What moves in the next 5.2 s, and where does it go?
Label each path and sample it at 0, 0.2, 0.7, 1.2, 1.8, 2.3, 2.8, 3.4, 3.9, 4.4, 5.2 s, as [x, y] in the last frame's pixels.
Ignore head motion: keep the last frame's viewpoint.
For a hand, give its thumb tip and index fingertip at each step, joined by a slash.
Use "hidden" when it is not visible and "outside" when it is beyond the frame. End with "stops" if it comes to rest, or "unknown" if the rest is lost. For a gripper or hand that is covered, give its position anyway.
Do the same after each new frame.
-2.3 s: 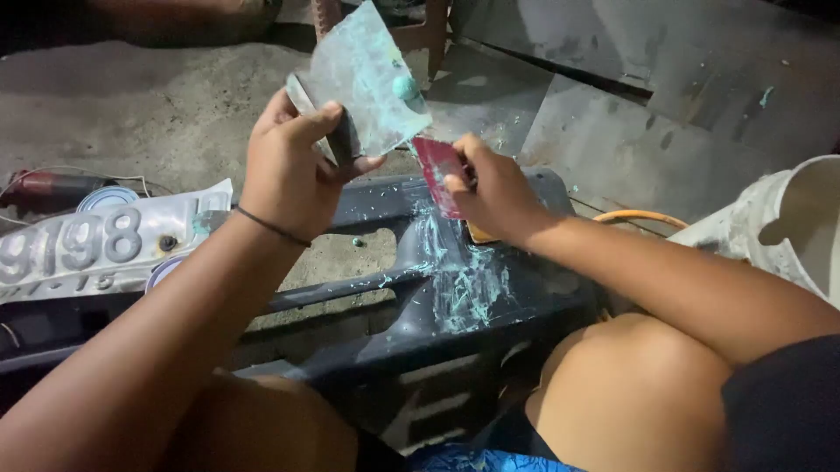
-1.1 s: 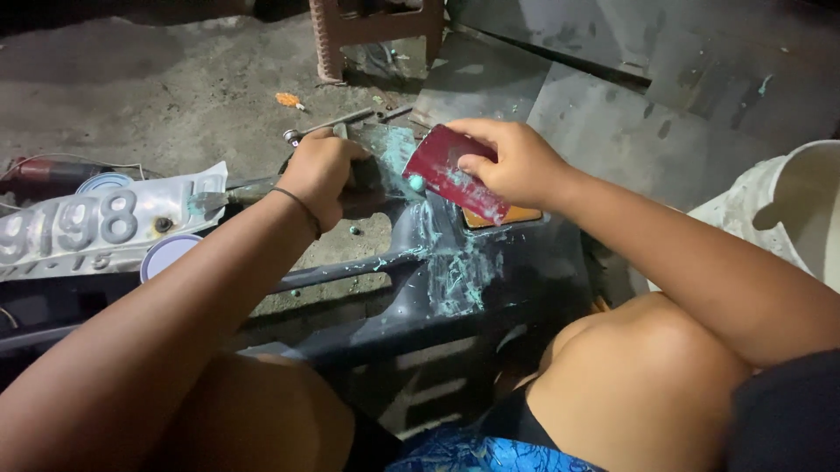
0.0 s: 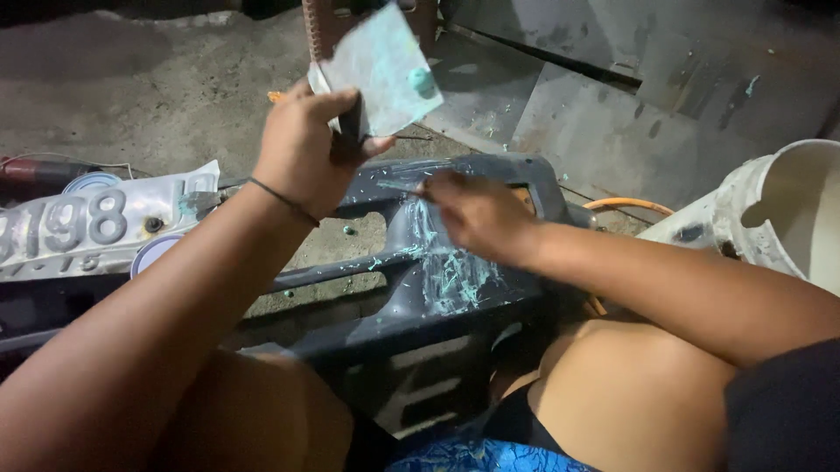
metal putty scraper: [378, 76] [366, 70] [394, 161] [390, 169] [372, 142] [372, 108] [378, 130] [388, 156] [386, 134] [364, 79] [379, 161]
red plastic spreader: [430, 191] [426, 186] [463, 148] [454, 170] [458, 140] [441, 149] [474, 111] [453, 170] [464, 130] [457, 178] [446, 165]
left hand: [356, 100]/[346, 92] [342, 77]/[328, 46] [376, 149]/[362, 141] [383, 154]/[376, 150] [349, 135]/[339, 133] [361, 122]/[344, 118] [362, 123]/[353, 112] [385, 150]/[373, 137] [362, 130]/[350, 131] [334, 95]/[327, 89] [372, 149]/[361, 145]
right hand: [435, 204]/[417, 195] [454, 193]/[440, 186] [476, 137]/[465, 101] [462, 160]/[444, 129] [465, 136]/[457, 104] [461, 167]/[448, 153] [499, 111]/[490, 73] [455, 169]/[441, 140] [482, 133]/[489, 108] [466, 177]/[467, 175] [449, 159]/[436, 129]

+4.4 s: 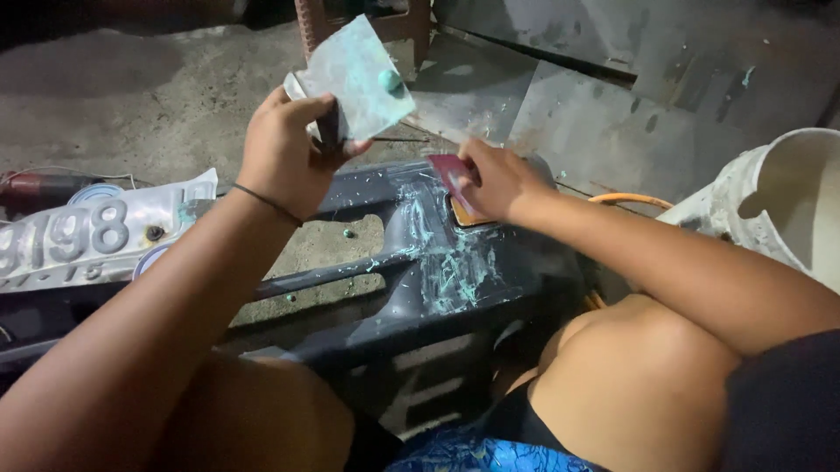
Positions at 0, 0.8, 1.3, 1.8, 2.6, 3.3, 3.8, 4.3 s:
metal putty scraper: [356, 84] [374, 164] [382, 157] [379, 123] [384, 164] [384, 145] [376, 123] [397, 199]
red plastic spreader: [453, 178] [440, 167] [438, 139] [449, 151] [452, 173] [439, 148] [452, 151] [453, 169]
left hand: [327, 101]/[320, 96] [367, 153]/[356, 149] [368, 152]/[356, 146] [356, 131]/[349, 135] [382, 160]/[372, 150] [363, 140]/[355, 135] [352, 131]/[347, 118] [386, 172]/[380, 167]
right hand: [461, 177]/[462, 176] [443, 160]/[430, 131] [448, 136]/[447, 105] [466, 164]/[460, 157] [457, 167]/[440, 139] [455, 157]/[443, 136] [473, 165]/[472, 158] [460, 159]/[443, 125]

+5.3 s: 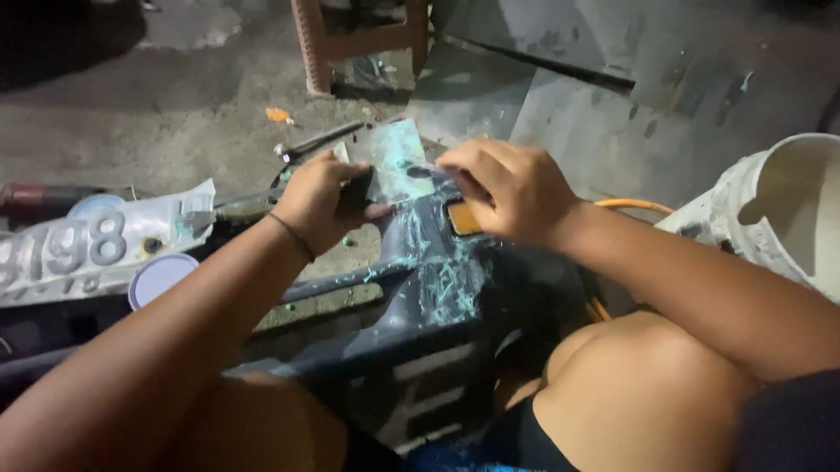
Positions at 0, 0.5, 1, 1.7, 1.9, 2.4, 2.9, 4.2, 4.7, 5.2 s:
metal putty scraper: [388, 164] [384, 148] [362, 180] [348, 189] [342, 183] [346, 171] [328, 162] [371, 218] [358, 217] [355, 182]
red plastic spreader: [441, 174] [486, 141] [426, 169] [398, 176] [383, 168] [376, 162] [403, 185] [423, 172] [417, 200] [387, 188]
left hand: [370, 180]/[368, 172] [357, 157]/[357, 139] [341, 180]/[335, 159] [331, 182]/[328, 171] [322, 179]/[319, 166] [321, 172]/[320, 154] [298, 167]/[301, 148] [350, 205]/[354, 191] [344, 202]/[337, 204] [331, 186]/[327, 179]
right hand: [451, 179]/[437, 163] [504, 152]/[495, 125] [434, 164]/[422, 122] [412, 171]/[389, 142] [404, 168]/[378, 152] [411, 165]/[384, 160] [411, 217]/[399, 209] [432, 171]/[413, 129] [426, 190]/[400, 151] [412, 192]/[381, 181]

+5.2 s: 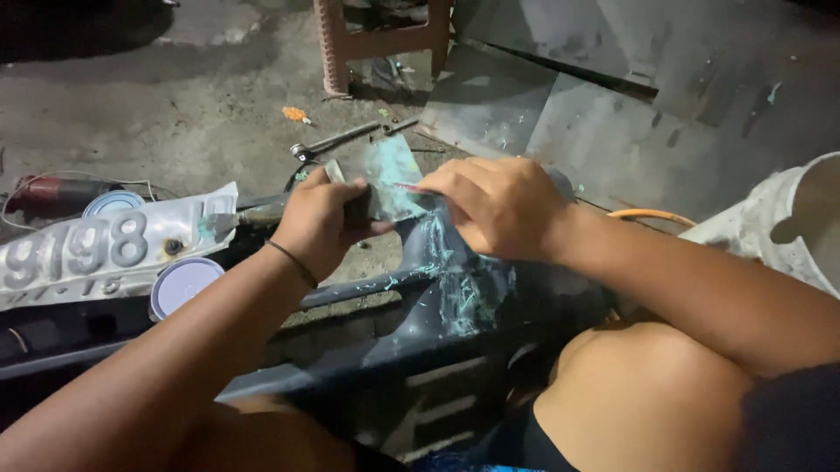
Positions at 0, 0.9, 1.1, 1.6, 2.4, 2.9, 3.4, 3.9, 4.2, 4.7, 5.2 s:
metal putty scraper: [383, 181] [378, 169] [365, 160] [385, 172] [375, 159] [395, 187] [380, 188] [387, 169] [385, 155] [375, 150] [397, 186]
red plastic spreader: [423, 190] [452, 189] [454, 155] [462, 204] [437, 163] [441, 161] [442, 191] [472, 157] [459, 180] [492, 155] [467, 185]
left hand: [360, 184]/[355, 176] [356, 181]/[360, 159] [337, 168]/[338, 144] [360, 172]/[357, 148] [357, 159]/[344, 134] [369, 183]/[367, 161] [358, 180]/[359, 167] [362, 161]/[357, 151] [356, 159]/[350, 151] [353, 154]/[347, 139] [380, 178]/[374, 153]
right hand: [448, 196]/[417, 183] [465, 205]/[465, 187] [466, 167]/[464, 132] [456, 208]/[437, 178] [452, 177]/[451, 142] [462, 159]/[440, 148] [462, 182]/[441, 175] [487, 169]/[480, 143] [476, 194]/[472, 189] [510, 159]/[501, 123] [478, 181]/[463, 146]

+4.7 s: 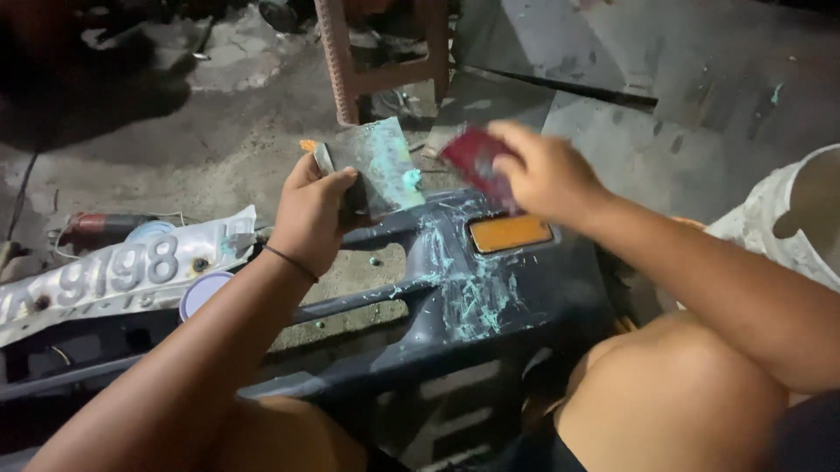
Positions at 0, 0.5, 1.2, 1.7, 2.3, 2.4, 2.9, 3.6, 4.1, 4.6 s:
metal putty scraper: [374, 168] [397, 199] [394, 194] [392, 185] [370, 187] [378, 199] [386, 207] [390, 188] [406, 177] [391, 153]
red plastic spreader: [480, 165] [459, 194] [449, 176] [445, 205] [478, 150] [470, 161] [449, 197] [452, 226] [444, 172] [453, 171]
left hand: [353, 172]/[349, 160] [380, 193]/[375, 172] [374, 190]/[366, 180] [362, 187]/[362, 184] [349, 181]/[345, 169] [356, 190]/[354, 181] [369, 194]/[363, 197] [375, 182]/[370, 178] [381, 181]/[374, 182] [365, 161]/[357, 156]
right hand: [497, 168]/[487, 136] [468, 190]/[453, 160] [466, 184]/[458, 156] [469, 223]/[455, 209] [504, 147]/[491, 113] [488, 154]/[477, 118] [463, 195]/[448, 167] [458, 218]/[441, 191] [463, 189]/[461, 182] [477, 191]/[483, 194]

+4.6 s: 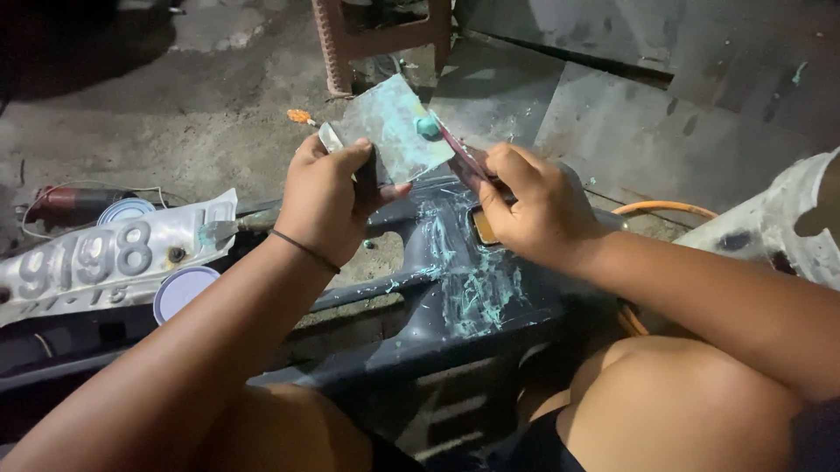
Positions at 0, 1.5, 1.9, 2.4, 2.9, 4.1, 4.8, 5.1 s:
metal putty scraper: [391, 134] [419, 222] [415, 231] [400, 214] [394, 166] [366, 96] [408, 182] [404, 188]
red plastic spreader: [462, 157] [478, 189] [474, 205] [469, 218] [482, 157] [466, 182] [478, 163] [467, 180]
left hand: [363, 143]/[353, 136] [401, 185]/[402, 188] [413, 222]/[410, 209] [398, 187]/[388, 191] [374, 158]/[361, 153] [336, 109]/[326, 99] [392, 171]/[387, 154] [394, 166]/[390, 164]
right hand: [488, 180]/[495, 185] [501, 181]/[475, 157] [483, 201]/[465, 170] [472, 207]/[450, 176] [497, 157]/[487, 123] [483, 193]/[472, 179] [497, 155]/[481, 121] [486, 168]/[463, 145]

